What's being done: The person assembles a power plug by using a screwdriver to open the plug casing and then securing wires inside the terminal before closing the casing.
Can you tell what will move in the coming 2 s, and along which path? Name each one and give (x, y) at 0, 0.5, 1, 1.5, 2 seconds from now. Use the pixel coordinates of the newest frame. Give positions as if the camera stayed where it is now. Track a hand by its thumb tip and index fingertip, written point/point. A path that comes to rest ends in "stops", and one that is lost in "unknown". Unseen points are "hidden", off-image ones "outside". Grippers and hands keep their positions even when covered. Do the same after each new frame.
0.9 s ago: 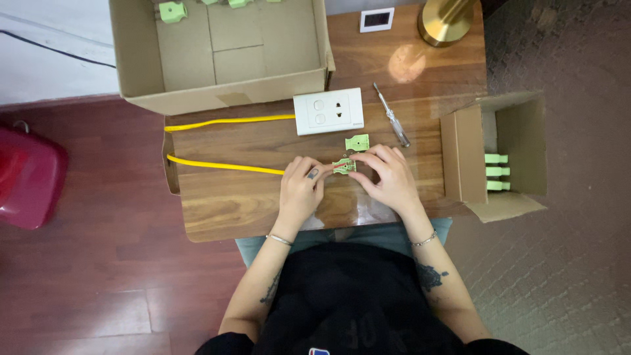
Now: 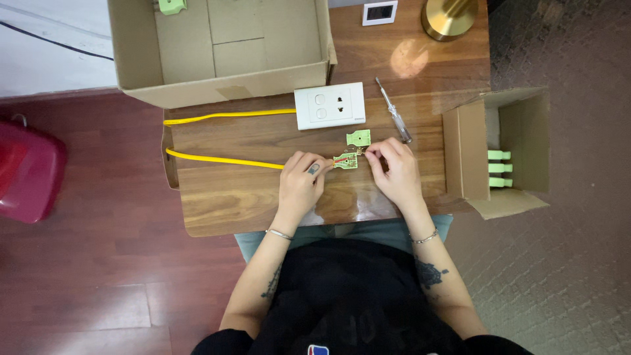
small brass plug prong: (362, 153) (361, 152) (363, 153) (354, 161) (353, 162)
right hand: (366, 153)/(366, 152) (366, 155)/(366, 153) (366, 159)/(366, 157) (359, 162)/(359, 163) (361, 162)/(358, 165)

